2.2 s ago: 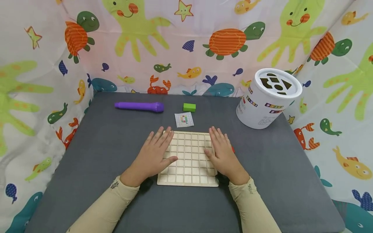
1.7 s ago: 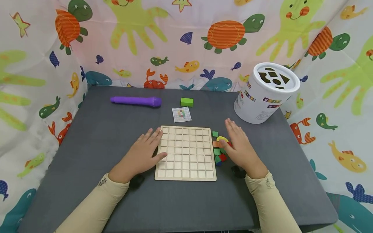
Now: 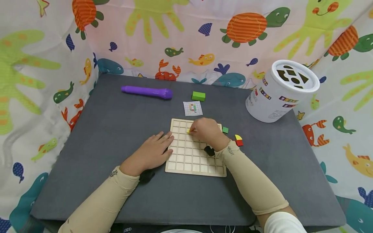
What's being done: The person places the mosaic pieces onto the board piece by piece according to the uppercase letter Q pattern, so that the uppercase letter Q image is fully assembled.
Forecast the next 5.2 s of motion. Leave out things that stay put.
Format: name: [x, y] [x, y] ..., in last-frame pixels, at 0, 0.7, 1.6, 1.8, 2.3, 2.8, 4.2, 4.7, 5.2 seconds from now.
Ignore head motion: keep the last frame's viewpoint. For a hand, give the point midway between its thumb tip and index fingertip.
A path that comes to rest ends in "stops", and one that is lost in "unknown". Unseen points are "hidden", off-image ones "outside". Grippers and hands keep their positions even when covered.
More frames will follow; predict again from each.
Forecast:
red square tile: [240, 143] [240, 143] [241, 144] [230, 140] [200, 132] stops
yellow quarter-circle tile: [238, 137] [238, 137] [238, 137] [238, 137] [238, 137] [238, 137] [231, 135] [207, 132] [203, 131]
right hand: [192, 133] [223, 128] [240, 145] [229, 142] [202, 136] [200, 133] [233, 138] [209, 133] [204, 132]

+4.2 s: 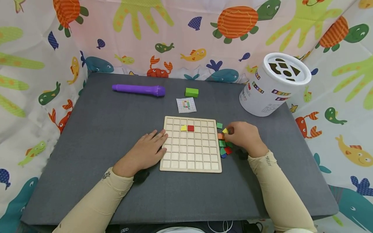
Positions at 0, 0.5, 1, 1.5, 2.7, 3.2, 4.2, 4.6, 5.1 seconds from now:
yellow quarter-circle tile: [225, 131] [200, 129] [196, 128] stops
orange square tile: [221, 136] [221, 136] [221, 136] [221, 136] [193, 134] [183, 134] stops
orange square tile: [228, 139] [228, 139] [228, 139] [228, 139] hidden hidden [229, 138] [212, 133] [187, 141]
right hand: [227, 134] [203, 130] [198, 129] [223, 129] [197, 136] [193, 131] [231, 139] [213, 135] [189, 142]

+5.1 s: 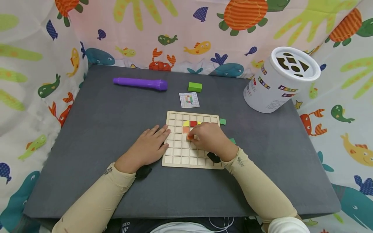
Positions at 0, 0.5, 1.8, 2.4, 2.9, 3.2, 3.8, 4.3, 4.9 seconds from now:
green quarter-circle tile: [233, 140] [233, 140] [233, 140] [233, 141] [233, 140] [236, 140] [209, 143] [188, 145] [185, 144]
right hand: [192, 139] [188, 141] [229, 141] [236, 140] [235, 142] [236, 140] [212, 144] [190, 144] [188, 147]

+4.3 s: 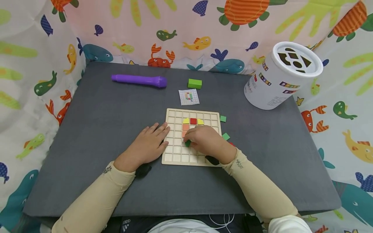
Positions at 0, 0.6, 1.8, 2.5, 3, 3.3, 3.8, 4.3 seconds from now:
red square tile: [231, 144] [231, 144] [231, 144] [232, 146] [216, 140] [198, 143] [194, 142] [194, 142]
right hand: [190, 143] [188, 145] [234, 143] [233, 147] [218, 141] [202, 144] [202, 138] [227, 125]

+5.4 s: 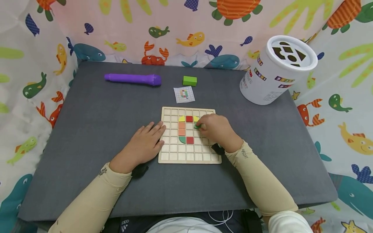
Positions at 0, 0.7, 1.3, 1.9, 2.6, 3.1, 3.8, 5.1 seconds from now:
green square tile: hidden hidden [222, 136] [198, 133] stops
green quarter-circle tile: [222, 145] [222, 145] [222, 145] [222, 145] [222, 145] [222, 140] [197, 142] [197, 139]
right hand: [200, 128] [212, 126] [224, 135] [200, 135] [223, 144] [221, 141] [200, 143] [227, 149]

